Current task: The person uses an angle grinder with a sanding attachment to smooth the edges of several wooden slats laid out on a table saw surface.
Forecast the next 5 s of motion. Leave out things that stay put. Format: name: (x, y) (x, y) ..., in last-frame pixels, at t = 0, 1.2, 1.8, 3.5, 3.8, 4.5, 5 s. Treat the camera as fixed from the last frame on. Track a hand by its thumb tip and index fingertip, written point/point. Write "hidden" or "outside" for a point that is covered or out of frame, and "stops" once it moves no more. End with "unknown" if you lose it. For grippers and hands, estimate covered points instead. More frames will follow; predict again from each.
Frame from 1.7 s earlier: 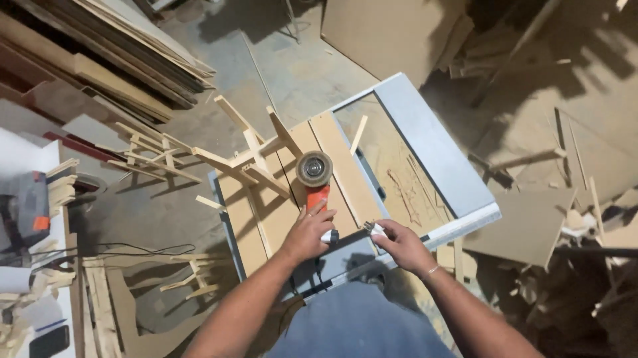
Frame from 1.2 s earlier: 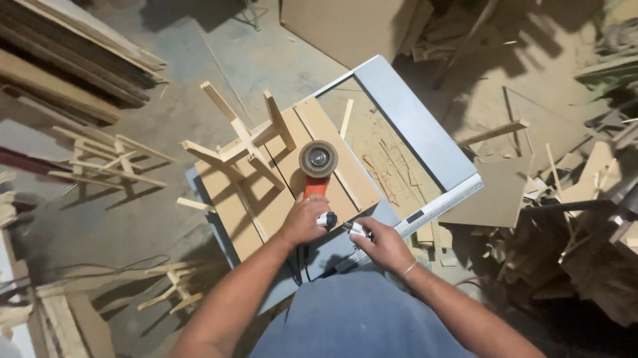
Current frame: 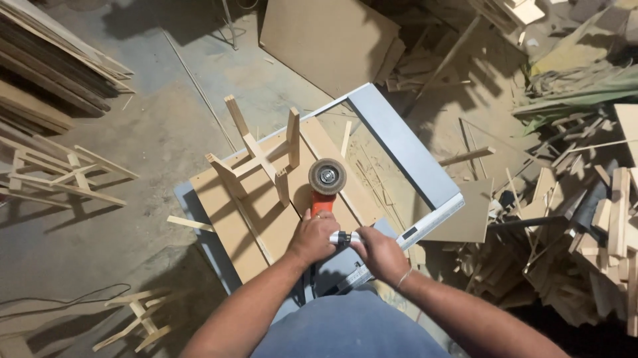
orange and grey angle grinder: (323, 199) (323, 199) (323, 199) hidden hidden (555, 227) (439, 214)
white power plug: (354, 239) (351, 240) (353, 242) outside outside (293, 349) hidden
black and white extension cord socket: (338, 238) (338, 239) (339, 238) outside outside hidden hidden
left hand: (330, 242)/(336, 235) (330, 242)/(337, 236) (326, 238)/(330, 227) outside outside (297, 352)/(296, 346) (300, 323)/(299, 322)

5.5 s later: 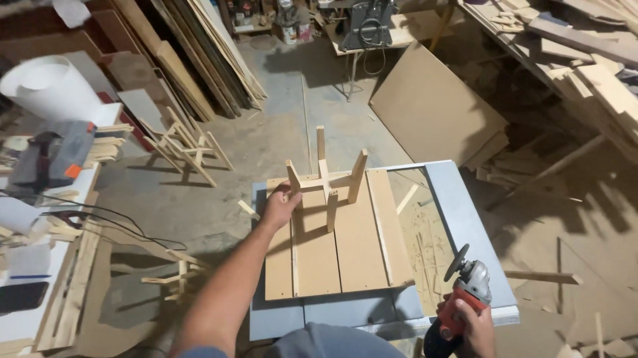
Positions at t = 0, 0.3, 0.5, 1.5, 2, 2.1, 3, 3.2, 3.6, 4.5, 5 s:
orange and grey angle grinder: (463, 303) (462, 304) (452, 307) (446, 306) (400, 300) (391, 296) (390, 282) (382, 278) (388, 283) (384, 280) (378, 269)
four-legged wooden cross stand: (325, 183) (336, 179) (337, 223) (344, 228) (343, 223) stops
left hand: (301, 193)/(297, 191) (312, 177)/(311, 183) (319, 196)/(315, 207) (349, 233)/(349, 224) (359, 223)/(348, 222) (358, 221)/(347, 223) (362, 222)/(348, 220) stops
right hand: (458, 301)/(458, 291) (459, 301)/(458, 292) (446, 299)/(453, 293) (428, 307)/(455, 288) (388, 311)/(406, 278) (378, 308)/(397, 275) (381, 293)/(398, 262) (374, 290)/(389, 259) (379, 295)/(394, 264) (375, 291)/(390, 262) (371, 281)/(385, 253)

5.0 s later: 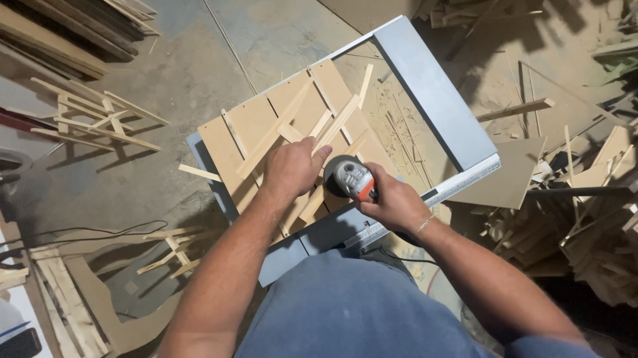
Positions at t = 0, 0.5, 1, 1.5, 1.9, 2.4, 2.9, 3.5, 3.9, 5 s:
orange and grey angle grinder: (363, 187) (352, 181) (355, 176) (361, 172) (367, 194) (368, 198) (373, 186) (378, 179) (375, 188) (364, 196)
right hand: (360, 205)/(365, 168) (353, 202)/(354, 163) (352, 195)/(355, 157) (359, 192)/(361, 153) (365, 212)/(367, 171) (366, 218)/(368, 176) (369, 206)/(374, 168) (371, 198)/(378, 158) (371, 210)/(375, 170) (363, 211)/(366, 173)

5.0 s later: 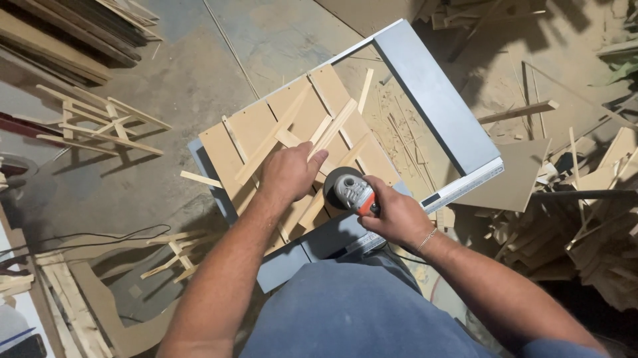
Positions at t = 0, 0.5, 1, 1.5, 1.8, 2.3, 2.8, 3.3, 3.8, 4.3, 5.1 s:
orange and grey angle grinder: (364, 202) (371, 194) (363, 184) (352, 188) (402, 195) (389, 202) (353, 186) (354, 177) (354, 177) (350, 189) (413, 213)
four-legged wooden cross stand: (303, 152) (302, 152) (303, 153) (303, 151) (301, 152) (305, 151) (301, 152) (300, 149) (301, 149) (300, 150) (268, 128)
left hand: (324, 151)/(310, 146) (324, 149)/(309, 146) (324, 151)/(309, 145) (322, 149)/(308, 144) (307, 140)/(301, 145) (313, 144)/(304, 144) (318, 146)/(312, 146) (315, 147)/(309, 145) (316, 147)/(309, 144) (317, 147)/(310, 143) (293, 157)/(288, 130)
right hand: (363, 218)/(365, 178) (366, 214)/(371, 174) (360, 205)/(364, 165) (352, 207)/(354, 167) (391, 217)/(405, 177) (378, 223)/(392, 180) (348, 206)/(354, 165) (351, 198)/(356, 156) (351, 199)/(356, 158) (349, 207)/(351, 168) (402, 229)/(415, 189)

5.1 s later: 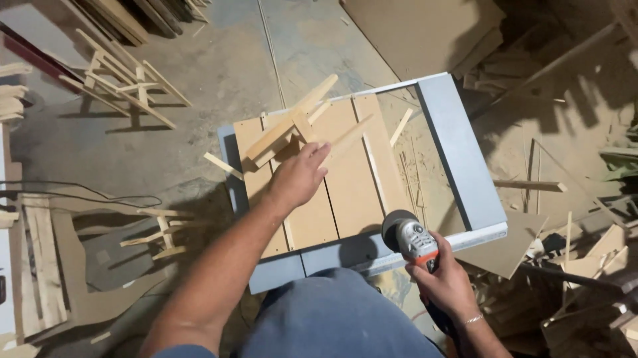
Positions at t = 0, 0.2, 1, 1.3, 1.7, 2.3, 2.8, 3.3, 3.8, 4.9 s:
orange and grey angle grinder: (424, 254) (420, 251) (422, 249) (432, 251) (428, 257) (387, 253) (382, 248) (381, 246) stops
four-legged wooden cross stand: (309, 135) (315, 147) (312, 151) (331, 144) (330, 160) (345, 172) (348, 173) stops
left hand: (325, 169)/(327, 142) (328, 184)/(334, 160) (309, 140)/(295, 120) (316, 159)/(304, 156) (317, 185)/(304, 177) (335, 209)/(344, 178) (338, 207)/(347, 179) stops
right hand: (410, 266)/(430, 231) (408, 266)/(428, 232) (407, 264)/(429, 228) (417, 266)/(441, 232) (416, 270)/(435, 237) (382, 269)/(400, 228) (376, 262)/(395, 224) (374, 260)/(395, 222) (372, 260)/(395, 222) (367, 258)/(389, 221)

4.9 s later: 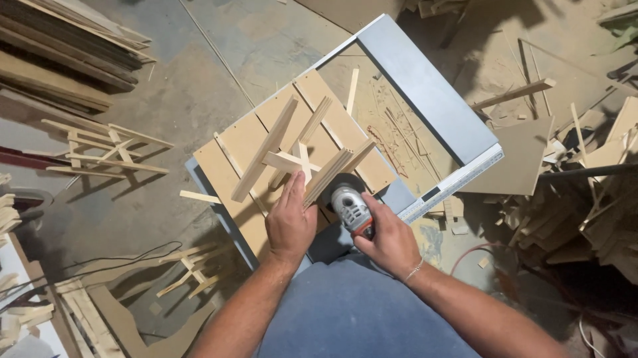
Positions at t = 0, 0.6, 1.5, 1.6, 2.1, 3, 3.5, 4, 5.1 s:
orange and grey angle grinder: (360, 222) (359, 225) (360, 221) (354, 226) (400, 205) (360, 212) (368, 188) (365, 187) (360, 187)
four-legged wooden cross stand: (302, 165) (299, 162) (303, 163) (303, 163) (297, 158) (293, 165) stops
left hand: (307, 201)/(303, 173) (306, 197)/(301, 169) (307, 199)/(302, 169) (307, 199)/(302, 169) (304, 176)/(299, 156) (323, 158)/(308, 162) stops
right hand: (355, 238)/(364, 195) (355, 241)/(363, 198) (353, 239)/(363, 194) (351, 243)/(359, 199) (382, 223)/(407, 181) (349, 234)/(360, 188) (359, 210)/(369, 166) (360, 207)/(367, 163) (358, 206)/(360, 162)

